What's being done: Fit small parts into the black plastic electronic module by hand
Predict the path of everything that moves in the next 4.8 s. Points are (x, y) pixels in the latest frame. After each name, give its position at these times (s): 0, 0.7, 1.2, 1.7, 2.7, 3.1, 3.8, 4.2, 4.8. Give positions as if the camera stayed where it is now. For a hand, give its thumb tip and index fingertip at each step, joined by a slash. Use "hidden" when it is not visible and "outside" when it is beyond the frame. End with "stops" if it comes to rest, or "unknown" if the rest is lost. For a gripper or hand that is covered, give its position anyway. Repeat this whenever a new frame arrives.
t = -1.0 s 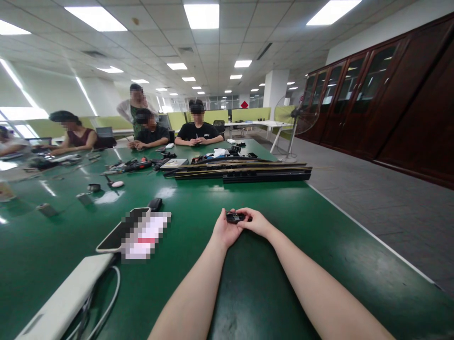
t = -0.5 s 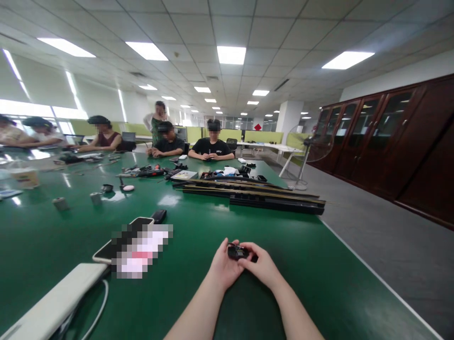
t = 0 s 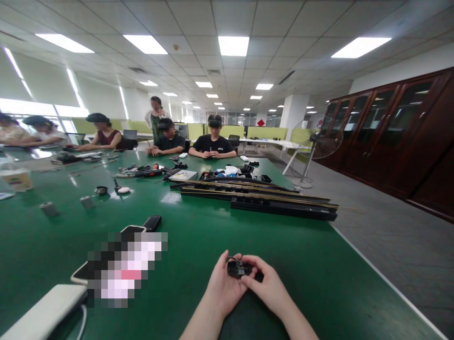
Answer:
small silver metal part: (241, 271) (241, 272) (241, 272) (241, 269) (244, 263) (255, 251) (269, 248) (269, 252) (260, 247)
right hand: (247, 280)/(241, 260) (247, 281)/(240, 262) (246, 281)/(241, 262) (246, 278)/(241, 262) (246, 268)/(244, 259) (258, 254)/(257, 250) (272, 249)/(271, 244) (273, 245)/(265, 242) (261, 249)/(260, 247)

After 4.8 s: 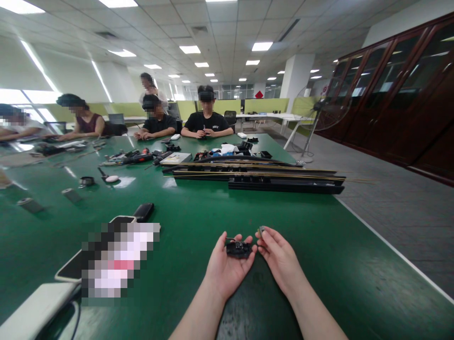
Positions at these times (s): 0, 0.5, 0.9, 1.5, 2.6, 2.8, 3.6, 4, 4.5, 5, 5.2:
small silver metal part: (261, 230) (254, 237) (249, 242) (241, 252) (241, 248) (242, 248) (242, 248) (247, 239) (259, 231) (269, 229) (270, 229)
right hand: (263, 232)/(262, 229) (244, 258)/(237, 248) (246, 257)/(236, 247) (245, 259)/(237, 245) (245, 255)/(241, 242) (245, 254)/(241, 244) (245, 254)/(241, 246) (249, 244)/(248, 235) (261, 234)/(262, 229) (272, 230)/(272, 227) (274, 229)/(273, 227)

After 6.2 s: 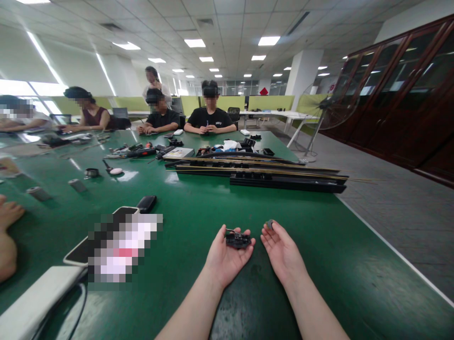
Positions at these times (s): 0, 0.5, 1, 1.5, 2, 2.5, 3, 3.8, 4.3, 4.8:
black plastic electronic module: (238, 240) (238, 240) (237, 240) (238, 241) (237, 235) (241, 231) (244, 227) stops
small silver metal part: (270, 224) (262, 223) (241, 241) (240, 242) (237, 238) (242, 231) (246, 226) stops
left hand: (228, 226)/(238, 231) (228, 226)/(238, 231) (228, 226)/(237, 230) (228, 226)/(238, 229) (227, 224)/(240, 227) (227, 224)/(240, 222) (235, 229)/(241, 220) (233, 226)/(239, 220) stops
right hand: (273, 223)/(272, 222) (264, 226)/(264, 221) (243, 245)/(240, 236) (245, 252)/(239, 235) (247, 244)/(244, 229) (250, 236)/(250, 225) (254, 231)/(256, 223) (257, 229)/(253, 224) stops

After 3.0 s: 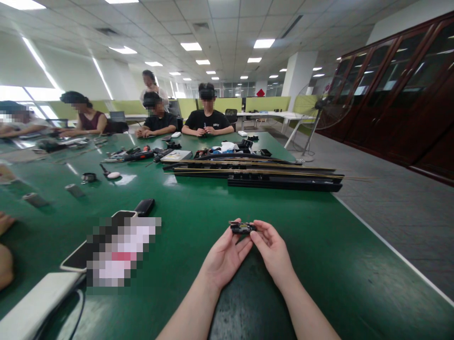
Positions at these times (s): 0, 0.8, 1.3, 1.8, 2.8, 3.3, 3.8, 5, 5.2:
black plastic electronic module: (242, 228) (241, 227) (241, 227) (242, 229) (242, 231) (240, 242) (236, 249) stops
small silver metal part: (243, 227) (241, 224) (242, 224) (242, 226) (243, 233) (240, 245) (239, 251) stops
left hand: (233, 230)/(238, 221) (231, 227)/(237, 221) (230, 228)/(234, 220) (230, 228)/(235, 221) (236, 231)/(236, 223) (233, 243)/(231, 233) (178, 230)/(169, 216) (236, 253)/(236, 233) (232, 253)/(232, 228)
right hand: (252, 232)/(254, 223) (254, 229)/(251, 225) (254, 230)/(251, 226) (255, 229)/(251, 225) (253, 232)/(251, 225) (250, 238)/(245, 232) (251, 246)/(242, 241) (239, 253)/(236, 241) (240, 253)/(236, 244)

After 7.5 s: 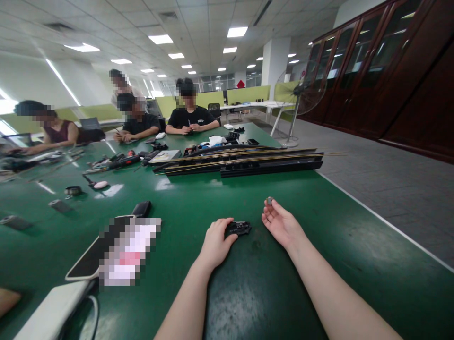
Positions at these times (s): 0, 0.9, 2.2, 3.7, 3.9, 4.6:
small silver metal part: (270, 200) (270, 200) (240, 229) stops
right hand: (271, 201)/(271, 201) (271, 201)/(271, 201) (241, 233)/(237, 227) stops

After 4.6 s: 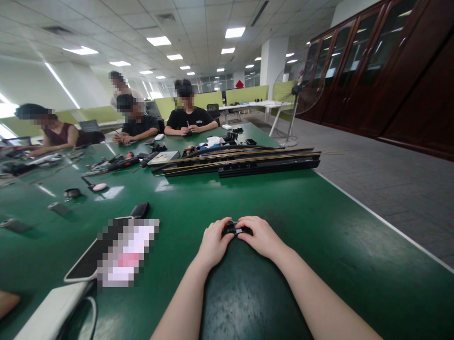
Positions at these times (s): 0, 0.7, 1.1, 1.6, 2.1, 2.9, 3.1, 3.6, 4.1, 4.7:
small silver metal part: (238, 230) (239, 228) (237, 223) (236, 223) (235, 222) (236, 225) (236, 225) (238, 228) (239, 226) (242, 217)
right hand: (240, 236)/(235, 228) (244, 232)/(238, 220) (243, 228)/(239, 219) (241, 228)/(238, 218) (241, 230)/(238, 219) (239, 232)/(235, 224) (239, 233)/(234, 225) (239, 236)/(235, 228) (240, 231)/(236, 225) (242, 222)/(242, 214)

